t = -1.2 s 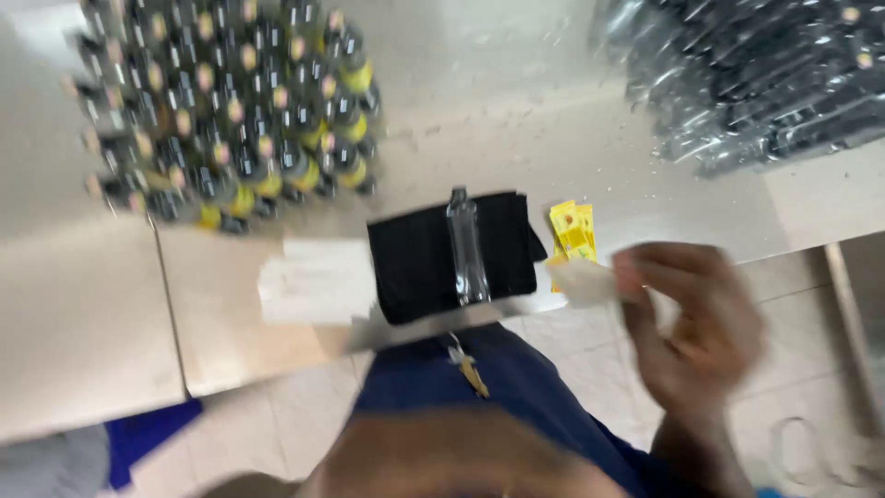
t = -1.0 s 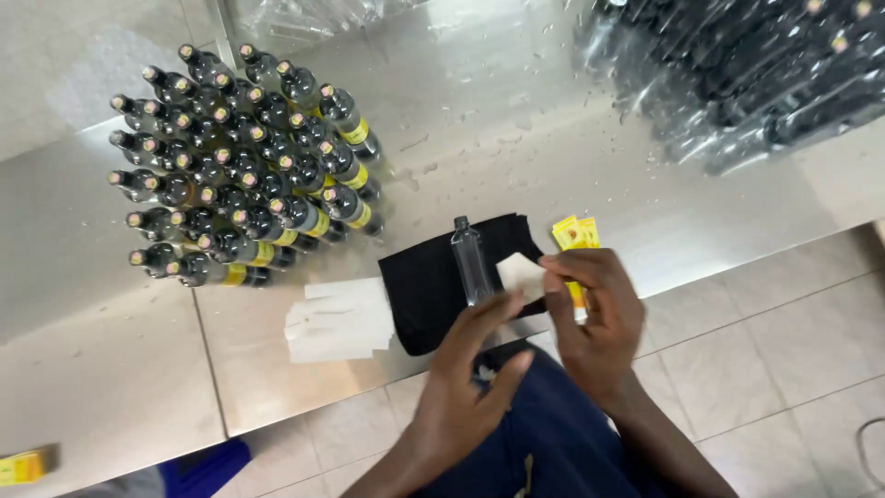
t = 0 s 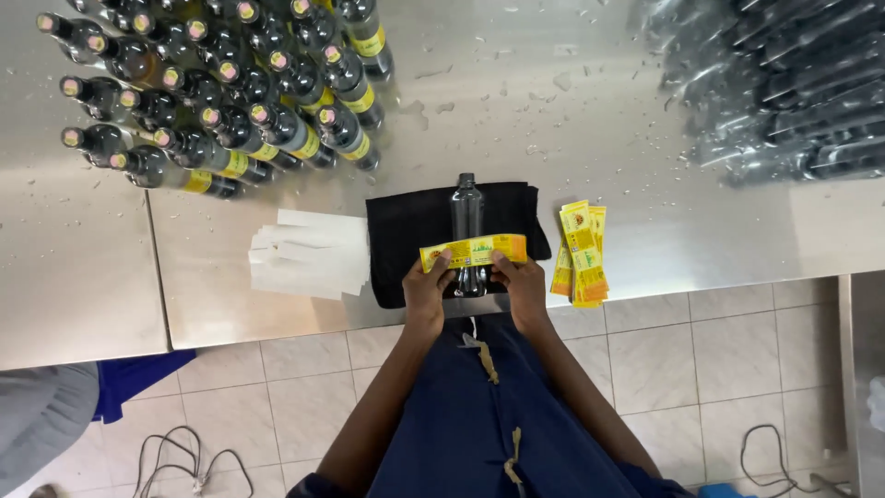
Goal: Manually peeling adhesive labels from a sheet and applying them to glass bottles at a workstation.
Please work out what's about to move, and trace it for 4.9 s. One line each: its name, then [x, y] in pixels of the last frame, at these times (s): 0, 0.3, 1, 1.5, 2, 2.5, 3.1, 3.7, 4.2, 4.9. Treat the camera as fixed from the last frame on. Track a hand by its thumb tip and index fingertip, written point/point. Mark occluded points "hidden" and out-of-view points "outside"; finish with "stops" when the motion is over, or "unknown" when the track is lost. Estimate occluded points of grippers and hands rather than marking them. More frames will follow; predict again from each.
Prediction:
left hand: [450, 251]/[445, 255] [455, 232]/[446, 235] [458, 232]/[452, 238] [457, 235]/[450, 239] [457, 234]/[449, 237] [458, 234]/[451, 236] [458, 235]/[451, 238] [461, 235]/[453, 240] [462, 229]/[452, 227] [476, 252]/[459, 212]
right hand: [495, 251]/[497, 257] [492, 240]/[495, 242] [500, 239]/[499, 243] [500, 239]/[499, 243] [500, 238]/[498, 241] [501, 240]/[499, 243] [501, 240]/[500, 243] [492, 239]/[494, 243] [467, 269]/[491, 235] [455, 276]/[486, 251]

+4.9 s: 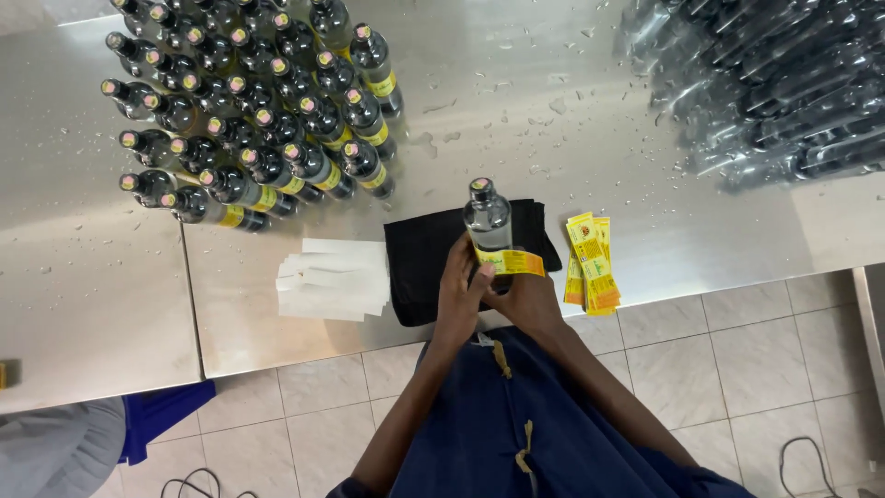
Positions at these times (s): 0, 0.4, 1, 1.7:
clear glass bottle: [489, 235] [473, 257] [430, 273] [430, 285]
yellow adhesive label: [502, 261] [496, 274] [457, 279] [448, 307]
left hand: [493, 263]/[474, 229] [476, 256]/[449, 205] [446, 259]/[414, 236] [425, 286]/[419, 244]
right hand: [472, 291]/[500, 267] [484, 332]/[489, 282] [450, 304]/[458, 258] [433, 343]/[442, 286]

